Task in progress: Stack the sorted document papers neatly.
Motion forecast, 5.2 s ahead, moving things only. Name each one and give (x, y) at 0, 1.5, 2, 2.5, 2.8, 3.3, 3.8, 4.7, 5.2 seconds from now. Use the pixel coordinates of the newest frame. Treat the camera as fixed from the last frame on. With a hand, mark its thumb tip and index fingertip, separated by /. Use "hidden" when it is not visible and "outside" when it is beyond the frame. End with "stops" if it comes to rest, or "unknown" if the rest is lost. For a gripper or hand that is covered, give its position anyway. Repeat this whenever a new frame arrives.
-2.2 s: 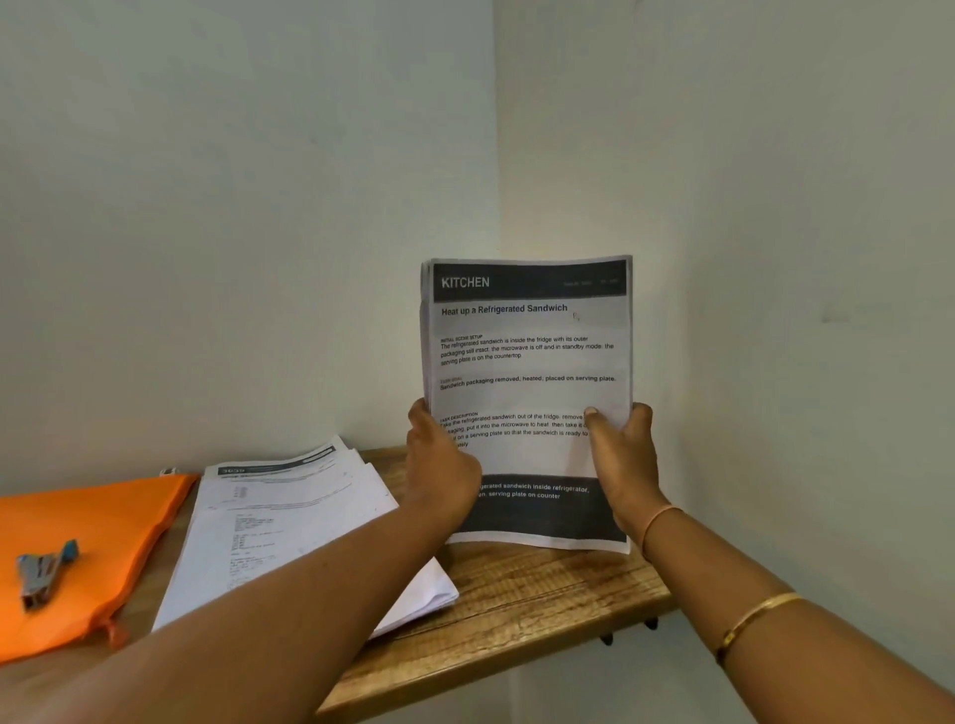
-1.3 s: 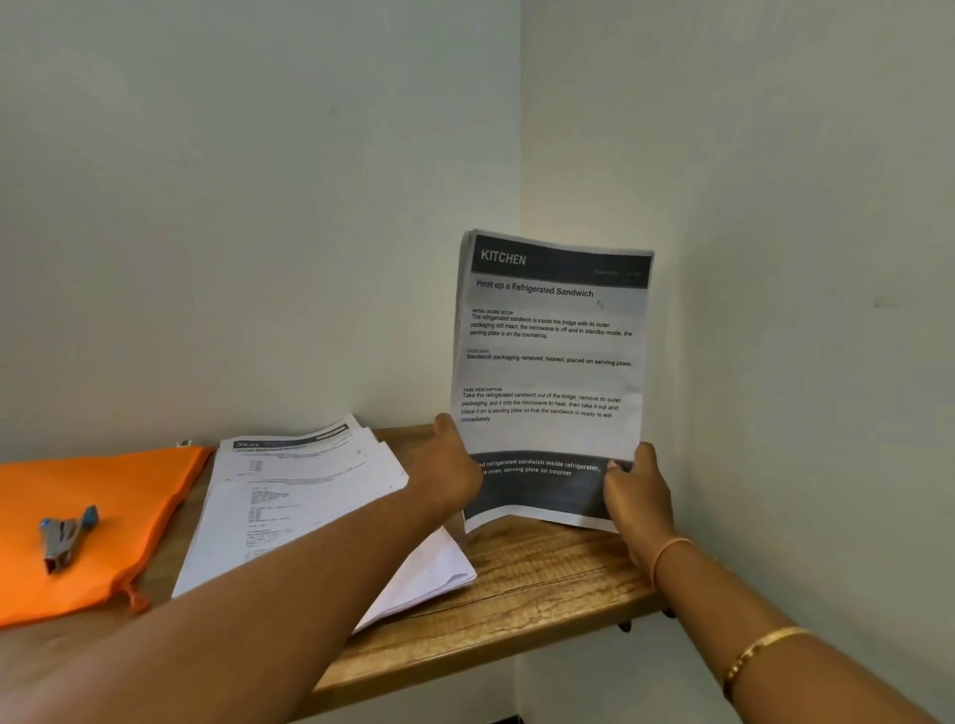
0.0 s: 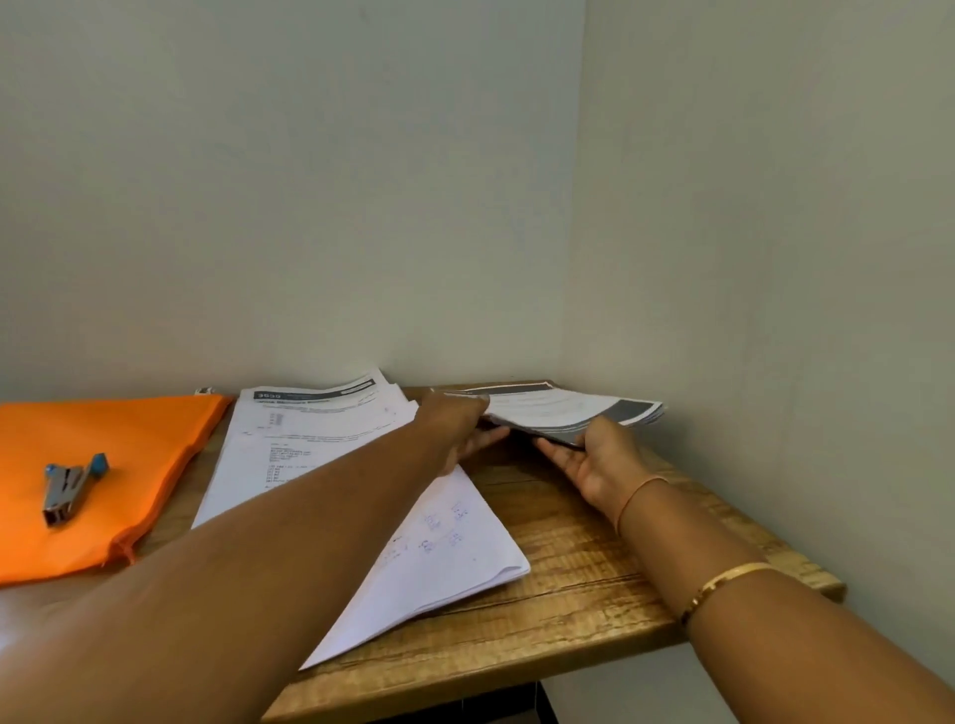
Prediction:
paper stack with KITCHEN cover: (549, 408) (488, 373) stops
bunch of white scribbled papers: (380, 530) hidden (442, 423) (561, 402) (561, 423) (565, 414) (515, 387) stops
bunch of white scribbled papers: hidden hidden (321, 469) (321, 469) (321, 469) (321, 469) (318, 474) (560, 411) (584, 455)

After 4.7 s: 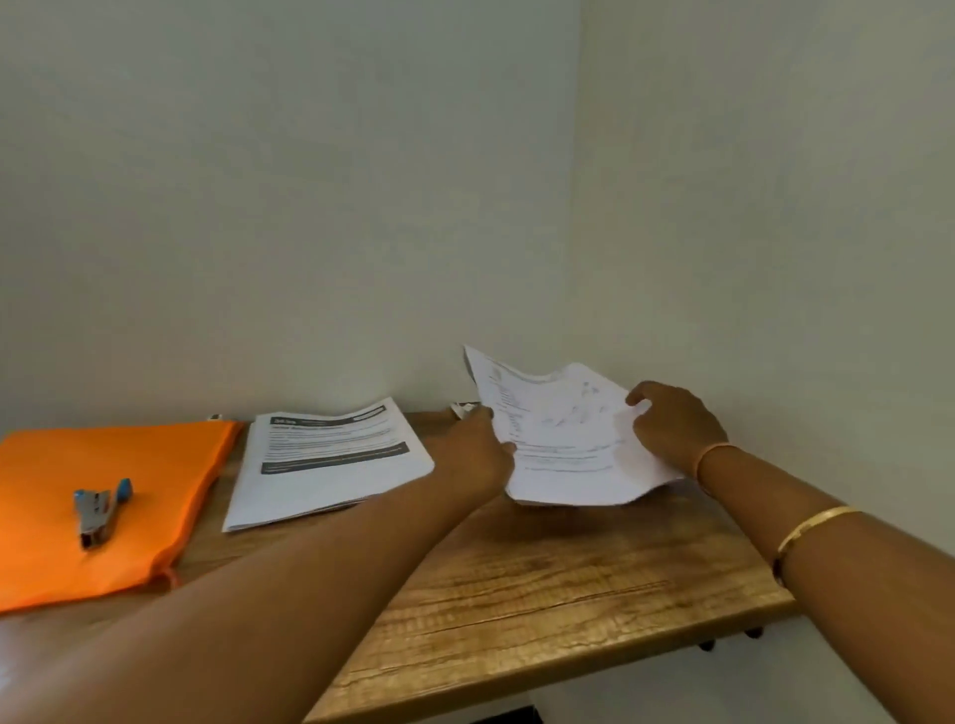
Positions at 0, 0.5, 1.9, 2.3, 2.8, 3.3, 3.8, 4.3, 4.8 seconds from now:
bunch of white scribbled papers: (567, 436) (587, 477) (564, 467) stops
stack of printed task sheets: (325, 463) (325, 463) (333, 380) (317, 383) (293, 380) (193, 367) (153, 345) (172, 345) (262, 378)
printed sheet numbered 3639: (328, 460) (328, 460) (351, 359) (333, 366) (313, 365) (347, 423) (364, 452) (365, 461) (301, 490)
printed sheet numbered 2754: hidden hidden (210, 308) (198, 287) (181, 274) (175, 350) (123, 331) (141, 327) (212, 349)
left hand: (513, 437)/(496, 410) (499, 451)/(486, 444) (286, 408)/(289, 407) (234, 401)/(251, 413) (199, 396)/(223, 413) (118, 390)/(138, 404) (50, 382)/(72, 399) (72, 384)/(93, 394) (180, 399)/(196, 423)
right hand: (646, 419)/(625, 405) (639, 443)/(634, 435) (434, 416)/(430, 407) (419, 410)/(411, 415) (393, 432)/(379, 437) (443, 436)/(437, 443) (404, 445)/(418, 424) (327, 459)/(346, 437) (363, 424)/(364, 418)

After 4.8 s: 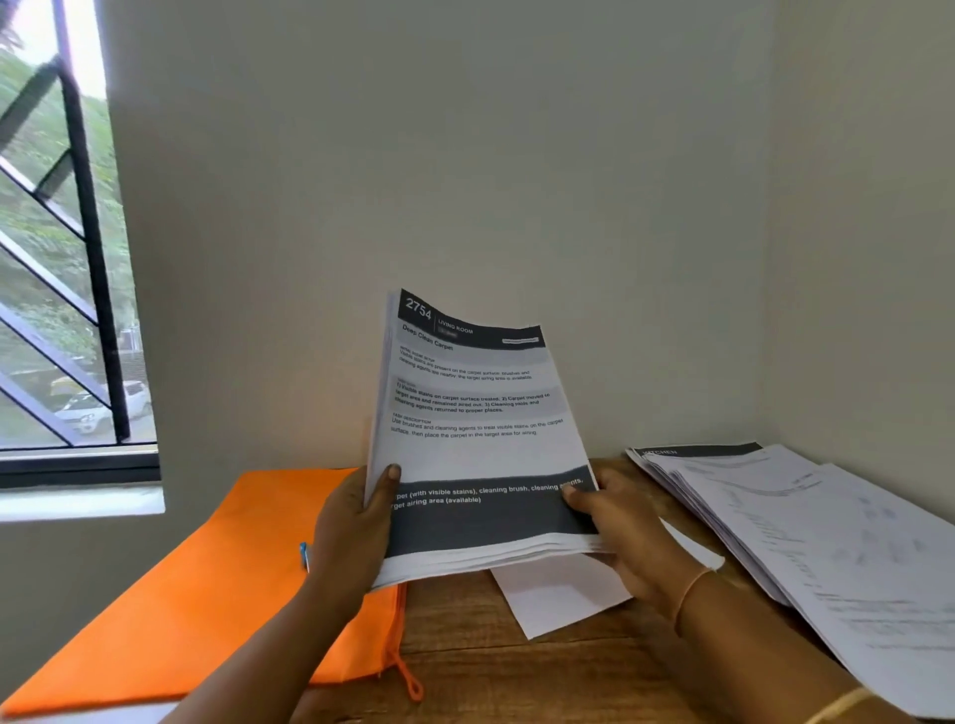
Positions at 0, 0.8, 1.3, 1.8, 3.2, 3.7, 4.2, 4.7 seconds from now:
stack of printed task sheets: (475, 445) (383, 425) (362, 419) (438, 436) (374, 433) (369, 415) (475, 424) (493, 428)
printed sheet numbered 2754: (477, 442) (572, 532) (569, 537) (607, 618) stops
printed sheet numbered 2748: hidden (385, 425) (365, 421) (442, 436) (543, 522) (565, 524) (584, 592) (584, 592)
sheet with a printed table: hidden hidden hidden hidden (376, 428) (370, 412) (479, 421) (501, 416)
left hand: (391, 461)/(403, 485) (303, 454)/(314, 461) (284, 451)/(293, 453) (355, 460)/(360, 466) (290, 453)/(299, 473) (286, 445)/(298, 460) (391, 455)/(400, 457) (393, 458)/(406, 453)
right hand: (563, 488)/(561, 479) (643, 506)/(639, 516) (631, 517)/(651, 480) (560, 459)/(558, 469) (567, 512)/(592, 480) (591, 557)/(571, 519) (561, 465)/(557, 450) (592, 454)/(577, 459)

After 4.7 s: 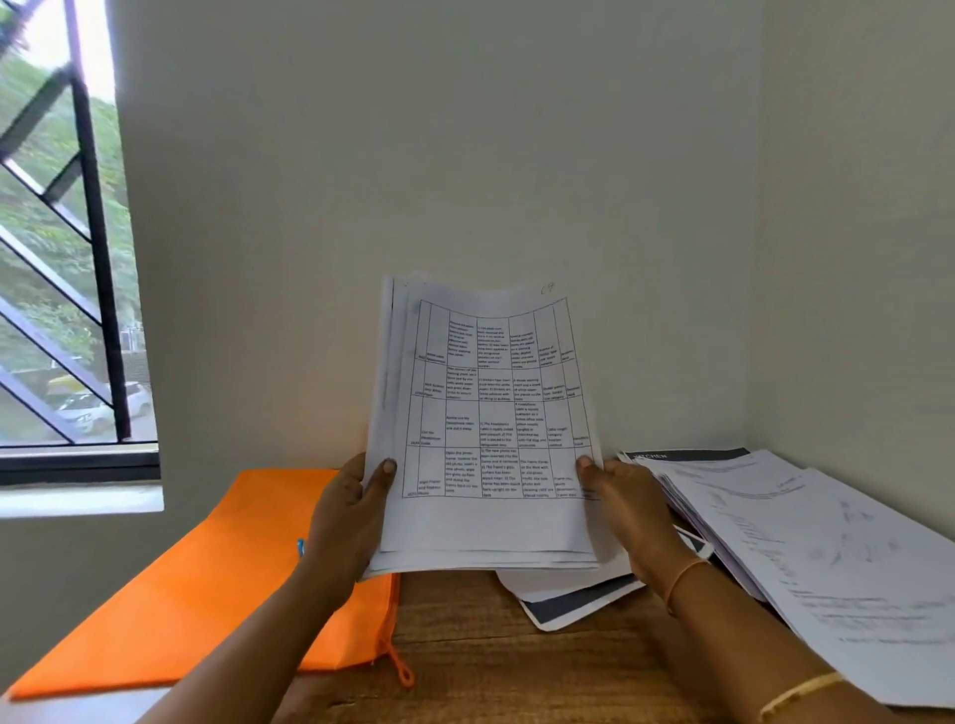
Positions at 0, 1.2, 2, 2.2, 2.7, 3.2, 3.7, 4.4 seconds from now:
stack of printed task sheets: (485, 430) (460, 413) (484, 438) (487, 438) (424, 428) (438, 424) (419, 418) (400, 415)
sheet with a printed table: (492, 418) (597, 412) (370, 377) (365, 378) (342, 384) (323, 381) (302, 406) (280, 407)
text sheet with thin gray header: hidden (464, 410) (489, 436) (496, 434) (562, 415) (642, 401) (660, 403) (631, 395)
printed sheet numbered 2644: hidden hidden hidden hidden (424, 420) (442, 421) (422, 415) (403, 413)
left hand: (388, 458)/(401, 454) (365, 458)/(382, 450) (387, 469)/(402, 469) (385, 467)/(402, 471) (360, 457)/(377, 465) (346, 458)/(362, 471) (330, 459)/(343, 483) (319, 458)/(333, 481)
right hand: (580, 456)/(566, 460) (607, 463)/(600, 460) (570, 463)/(572, 458) (580, 461)/(577, 468) (653, 453)/(643, 445) (723, 462)/(706, 450) (742, 464)/(725, 450) (712, 448)/(706, 434)

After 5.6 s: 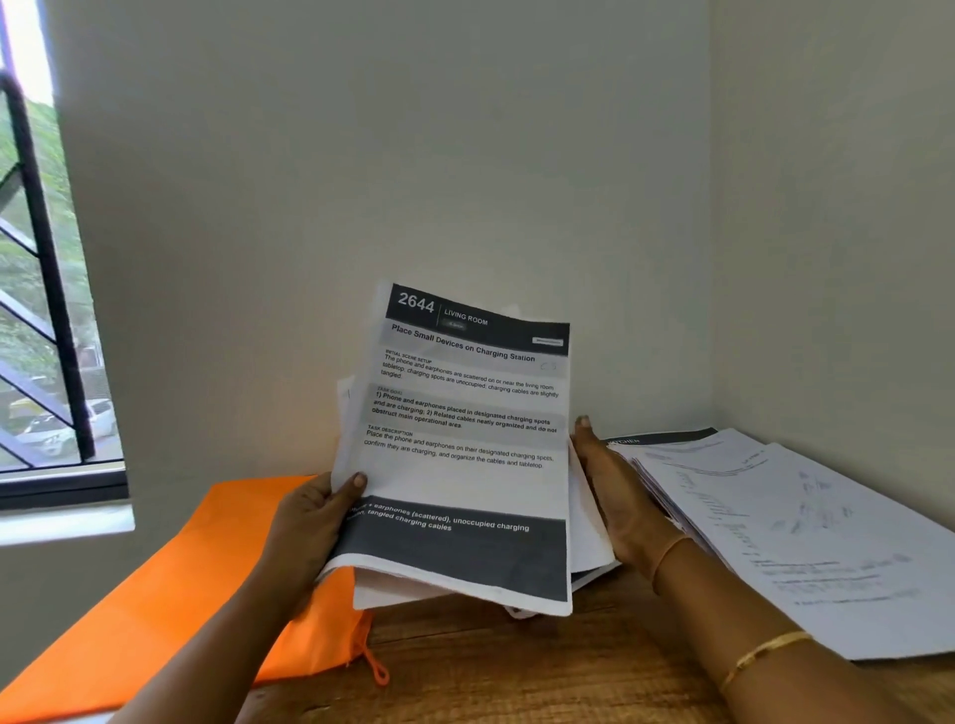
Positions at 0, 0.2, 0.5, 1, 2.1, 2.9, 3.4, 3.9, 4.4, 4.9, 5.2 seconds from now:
stack of printed task sheets: (460, 448) (459, 456) (458, 450) (416, 449) (344, 429) (470, 519) (461, 563) (450, 555) (414, 543) (422, 545) (434, 550)
printed sheet numbered 2754: (552, 590) (552, 590) (552, 590) (552, 590) hidden hidden hidden hidden (586, 568) (603, 552) (604, 540)
printed sheet numbered 2748: (549, 527) (549, 527) (549, 527) (549, 527) (549, 527) (549, 527) (549, 527) (549, 527) (528, 509) (542, 514) (552, 480)
sheet with a printed table: (346, 400) (346, 401) (342, 403) (311, 419) (373, 536) (373, 514) (373, 500) (363, 446) hidden hidden hidden
text sheet with thin gray header: (588, 530) (590, 553) (522, 563) (408, 579) (484, 563) (484, 563) hidden hidden hidden hidden hidden
printed sheet numbered 2644: (463, 445) (468, 453) (472, 447) (573, 431) (592, 434) (589, 592) (588, 614) (451, 648) (396, 614) (400, 619) (415, 631)
left hand: (363, 475)/(378, 484) (369, 475)/(380, 486) (358, 465)/(377, 482) (334, 466)/(349, 483) (254, 473)/(258, 500) (386, 508)/(377, 507) (385, 534)/(350, 503) (383, 525)/(381, 515) (341, 513)/(342, 488) (351, 520)/(349, 503) (366, 530)/(355, 519)
right hand: (570, 411)/(539, 423) (536, 452)/(532, 438) (553, 442)/(540, 443) (655, 434)/(637, 431) (670, 442)/(655, 440) (523, 445)/(521, 463) (507, 530)/(524, 498) (515, 508)/(518, 488) (566, 519)/(586, 463) (609, 493)/(611, 495) (628, 461)/(625, 472)

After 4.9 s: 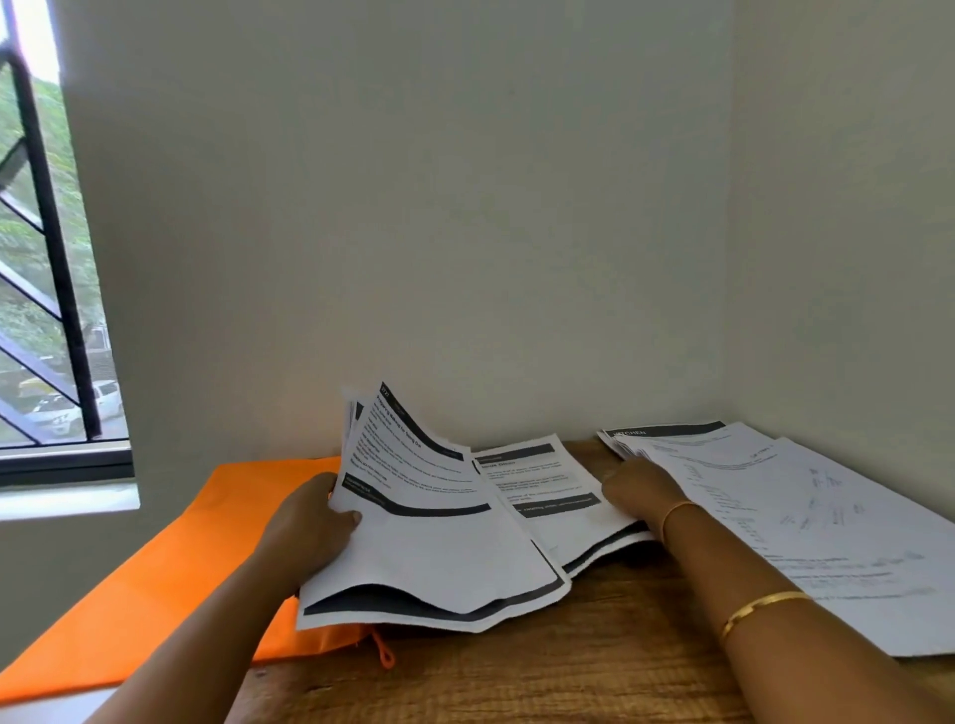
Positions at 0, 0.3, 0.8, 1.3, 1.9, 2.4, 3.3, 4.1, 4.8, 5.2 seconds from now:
stack of printed task sheets: (425, 530) (437, 536) (446, 542) (499, 559) (511, 532) (517, 391) (523, 404) (516, 400) (515, 451) (503, 509)
printed sheet numbered 2754: (609, 542) (610, 529) (607, 523) (555, 452) (520, 593) (520, 519) hidden hidden hidden hidden
printed sheet numbered 2748: (552, 500) (559, 463) (568, 451) (583, 343) (509, 492) (520, 366) (525, 402) (517, 400) (516, 451) (504, 510)
printed sheet numbered 2644: (403, 603) (418, 615) (428, 621) (467, 658) hidden hidden hidden hidden hidden hidden
left hand: (354, 503)/(353, 487) (369, 513)/(359, 503) (380, 518)/(369, 504) (437, 528)/(428, 500) (458, 495)/(451, 470) (446, 394)/(395, 343) (445, 432)/(422, 374) (441, 473)/(438, 444) (447, 514)/(437, 487) (457, 559)/(472, 521)
right hand: (615, 483)/(617, 486) (635, 452)/(633, 463) (626, 445)/(613, 452) (652, 393)/(632, 387) (573, 486)/(567, 480) (602, 382)/(600, 370) (597, 407)/(593, 395) (589, 436)/(582, 419) (594, 485)/(575, 460) (569, 500)/(579, 481)

